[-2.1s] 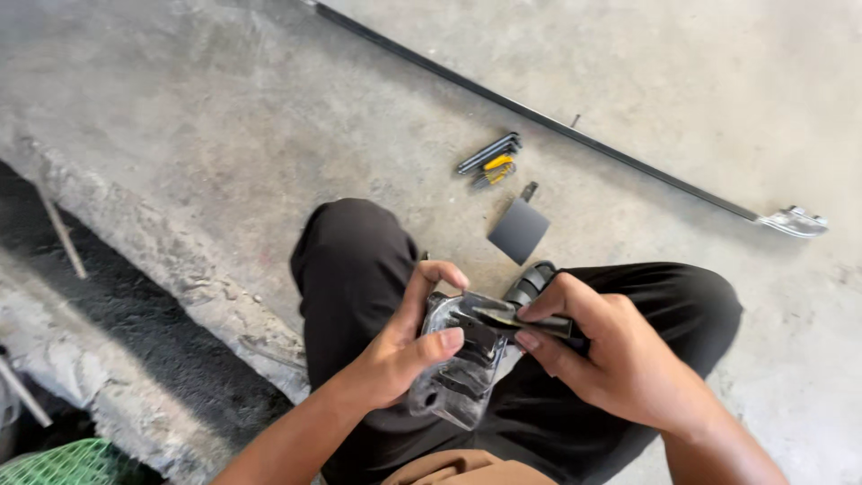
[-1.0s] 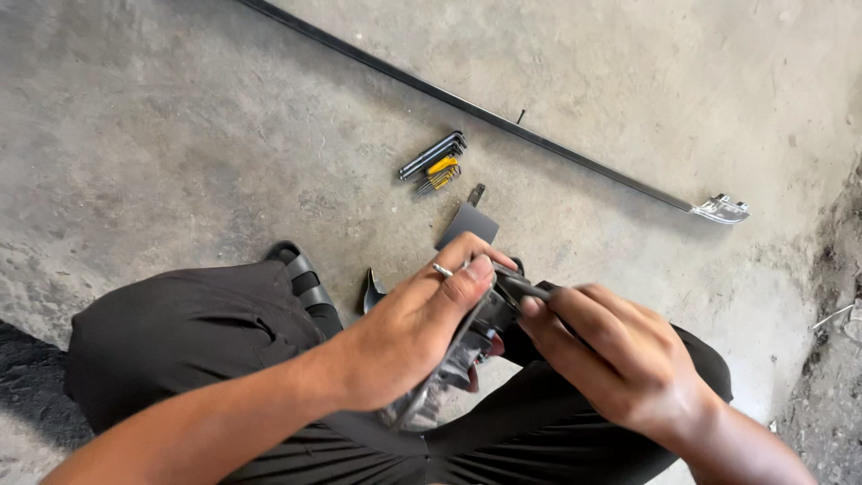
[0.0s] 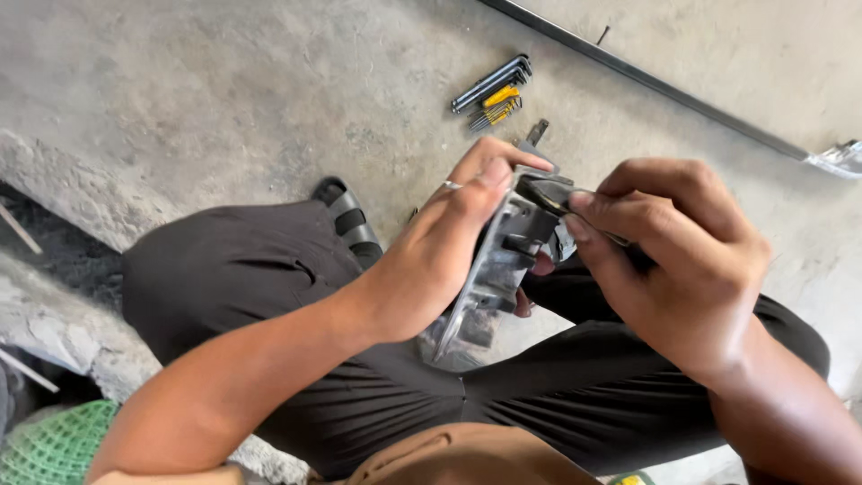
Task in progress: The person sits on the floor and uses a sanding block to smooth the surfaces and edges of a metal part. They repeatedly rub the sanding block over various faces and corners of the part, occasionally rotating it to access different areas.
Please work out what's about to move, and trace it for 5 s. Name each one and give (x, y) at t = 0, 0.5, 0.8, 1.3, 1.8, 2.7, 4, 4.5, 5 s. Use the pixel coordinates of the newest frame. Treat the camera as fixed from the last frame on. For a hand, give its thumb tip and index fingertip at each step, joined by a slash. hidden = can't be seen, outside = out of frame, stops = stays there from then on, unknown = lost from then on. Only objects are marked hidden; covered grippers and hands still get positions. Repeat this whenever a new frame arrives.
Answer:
cast silver metal part: (496, 267) (510, 258) (490, 255) (519, 271) (515, 277) (505, 275) (499, 275) (501, 257) (513, 273)
folded dark sandpaper (sanding block): (572, 207) (583, 204) (633, 235) (590, 255) (595, 257) (584, 259) (590, 231) (619, 204) (625, 242)
left hand: (498, 166)/(553, 184) (503, 161)/(560, 174) (474, 166)/(528, 174) (513, 230)/(556, 204) (505, 243)/(549, 217) (499, 217)/(538, 200) (491, 184)/(535, 187) (502, 159)/(546, 162) (516, 201)/(556, 189)
right hand: (583, 223)/(593, 213) (598, 215)/(617, 200) (611, 239)/(635, 221) (585, 265)/(606, 249) (604, 285)/(619, 266) (600, 285)/(607, 259) (586, 232)/(607, 224) (609, 205)/(637, 195) (615, 260)/(638, 241)

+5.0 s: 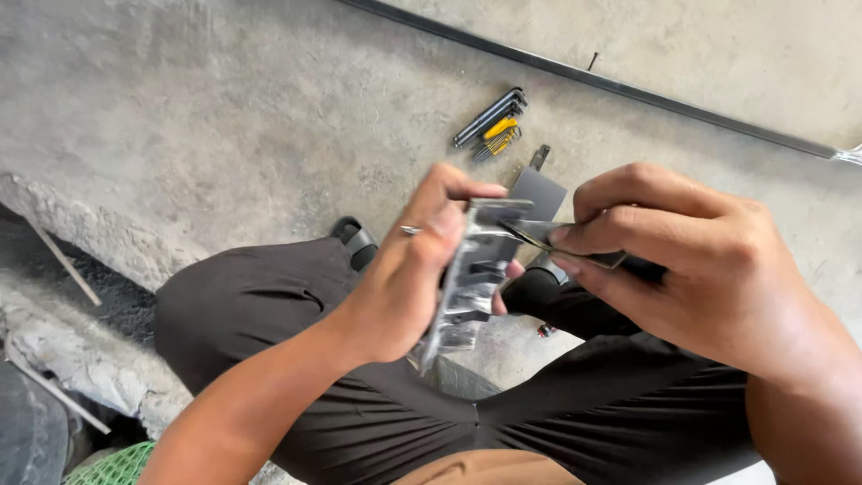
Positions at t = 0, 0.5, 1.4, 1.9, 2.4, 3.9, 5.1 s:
cast silver metal part: (471, 280) (474, 289) (451, 289) (461, 316) (474, 317) (417, 203) outside
folded dark sandpaper (sanding block): (559, 242) (619, 228) (636, 209) (499, 263) (516, 263) (526, 256) outside
left hand: (463, 216)/(505, 204) (429, 208)/(499, 206) (409, 214)/(473, 200) (453, 266)/(482, 246) (473, 269)/(501, 246) (299, 202)/(333, 98) outside/(453, 375)
right hand: (555, 260)/(567, 241) (634, 239)/(641, 206) (622, 222)/(636, 177) (529, 287)/(512, 254) (552, 300)/(531, 272) (537, 208)/(511, 219) outside

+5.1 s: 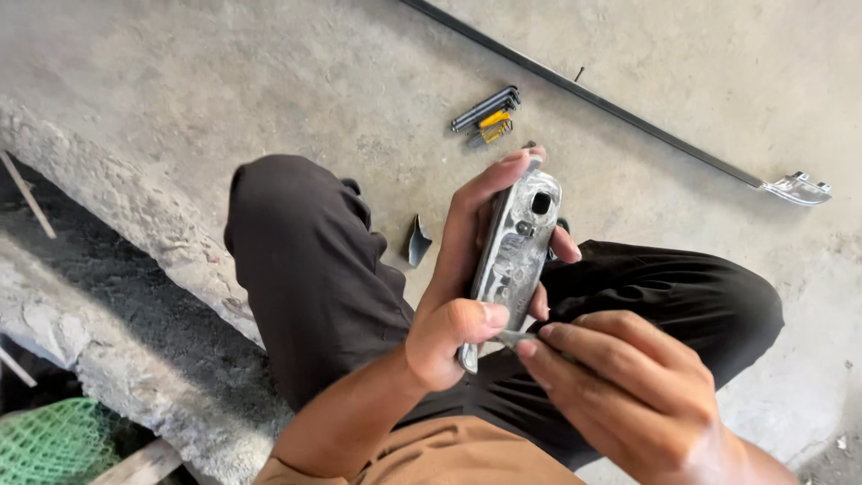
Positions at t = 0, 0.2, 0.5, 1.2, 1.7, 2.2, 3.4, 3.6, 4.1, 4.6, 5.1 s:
cast silver metal part: (515, 263) (500, 252) (492, 245) (487, 247) (529, 270) (529, 277) (516, 264) (511, 262) (507, 264) (494, 250) (490, 236)
folded dark sandpaper (sanding block): (528, 341) (509, 333) (498, 326) (498, 330) (519, 363) (513, 361) (503, 352) (502, 352) (510, 356) (502, 339) (491, 322)
left hand: (487, 321)/(514, 165) (476, 310)/(496, 155) (457, 297)/(479, 144) (470, 300)/(478, 150) (487, 367)/(513, 233) (476, 371)/(502, 263) (483, 360)/(509, 249) (484, 357)/(505, 244) (479, 350)/(502, 238) (472, 337)/(498, 223) (458, 320)/(478, 184)
right hand: (536, 366)/(524, 332) (524, 360)/(513, 327) (516, 364)/(496, 321) (520, 363)/(501, 321) (520, 402)/(505, 366) (505, 402)/(495, 368) (506, 385)/(496, 363) (514, 388)/(502, 367) (508, 363)/(503, 350) (508, 371)/(499, 356) (504, 347)/(490, 320)

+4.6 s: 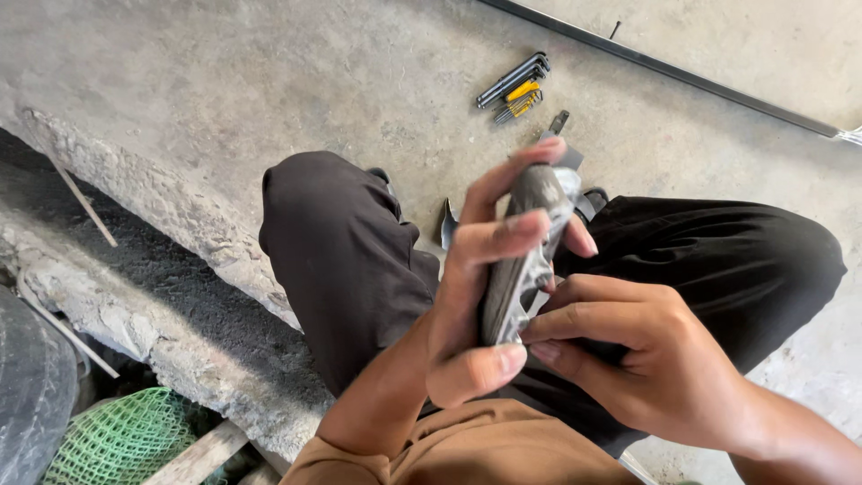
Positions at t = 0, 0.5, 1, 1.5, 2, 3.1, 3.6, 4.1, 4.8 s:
cast silver metal part: (528, 259) (523, 245) (521, 239) (510, 236) (501, 236) (521, 248) (521, 250) (526, 260) (550, 273)
folded dark sandpaper (sanding block): (541, 342) (530, 326) (525, 320) (531, 319) (531, 317) (536, 334) (541, 337) (559, 346) (561, 348)
left hand: (510, 346)/(531, 236) (494, 332)/(508, 192) (484, 290)/(498, 136) (483, 280)/(487, 137) (475, 275)/(472, 136) (499, 297)/(505, 146) (510, 305)/(498, 144) (508, 316)/(508, 156) (504, 311)/(557, 168)
right hand: (550, 375)/(540, 361) (544, 350)/(528, 325) (556, 357)/(518, 316) (558, 357)/(517, 319) (567, 359)/(524, 319) (568, 364)/(532, 333) (564, 365)/(539, 330) (571, 382)/(534, 341) (586, 388)/(543, 357)

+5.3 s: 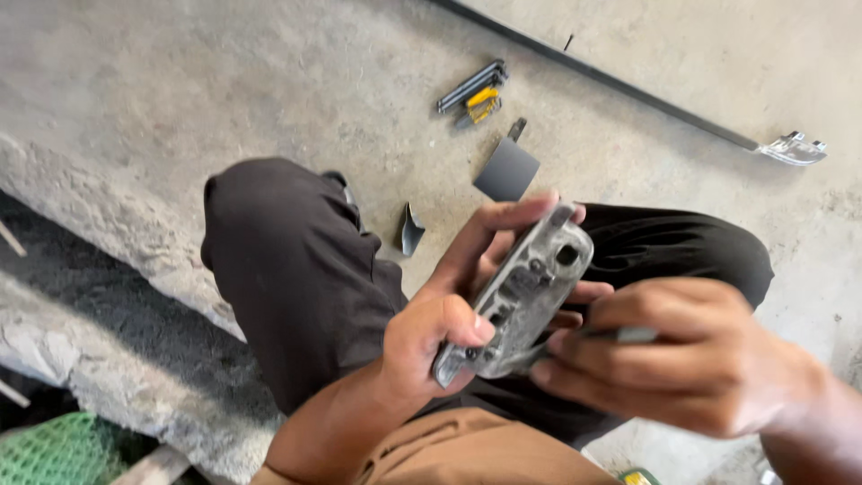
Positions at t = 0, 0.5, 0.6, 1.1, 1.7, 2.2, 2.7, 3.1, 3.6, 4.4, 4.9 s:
cast silver metal part: (521, 296) (521, 301) (524, 307) (516, 304) (509, 294) (493, 274) (468, 277) (480, 292) (350, 301) (362, 398) (343, 395)
folded dark sandpaper (sanding block): (572, 348) (587, 338) (563, 362) (547, 353) (534, 336) (534, 324) (485, 353) (482, 384) (537, 373) (470, 385) (458, 373)
left hand: (471, 331)/(547, 208) (472, 338)/(562, 209) (469, 336)/(560, 206) (468, 338)/(549, 212) (461, 331)/(536, 218) (454, 317)/(502, 176) (449, 365)/(460, 209) (456, 396)/(457, 299) (359, 389)/(233, 165) outside/(249, 475) outside
right hand: (563, 385)/(525, 369) (582, 390)/(537, 366) (572, 396)/(536, 377) (551, 380)/(521, 377) (567, 374)/(525, 360) (538, 369)/(497, 353) (490, 370)/(471, 353) (486, 407)/(469, 389) (539, 386)/(534, 366) (434, 366)/(432, 347) (428, 374)/(420, 357)

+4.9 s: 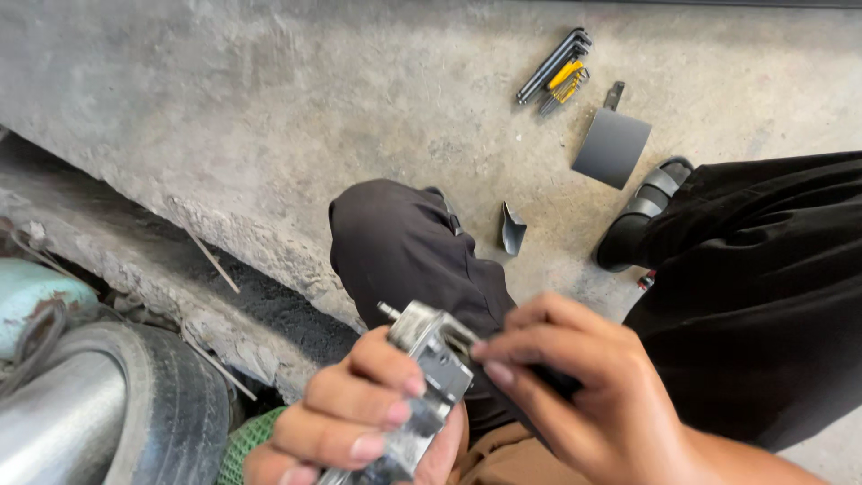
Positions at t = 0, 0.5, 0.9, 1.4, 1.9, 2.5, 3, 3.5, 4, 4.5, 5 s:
cast silver metal part: (411, 393) (425, 391) (445, 379) (449, 372) (467, 366) (465, 250) (417, 266) (380, 266) (353, 417) (344, 444) (387, 254)
folded dark sandpaper (sanding block): (532, 373) (524, 375) (556, 380) (510, 345) (534, 329) (684, 378) (701, 297) (659, 374) (664, 390) (671, 411) (681, 440)
left hand: outside/(329, 478) (429, 448)/(354, 460) (441, 466)/(368, 462) (445, 459)/(371, 430) (477, 447)/(394, 418) (404, 233)/(460, 179) (354, 256)/(390, 140) (334, 273)/(362, 164) (385, 439)/(275, 353) (407, 426)/(224, 440) (323, 240)/(367, 182)
right hand: (502, 374)/(490, 358) (504, 383)/(490, 363) (518, 371)/(508, 351) (524, 361)/(508, 333) (542, 344)/(531, 323) (684, 334)/(669, 331) (732, 277)/(683, 251) (659, 373)/(634, 356) (506, 474)/(508, 469) outside (768, 400)/(637, 332)

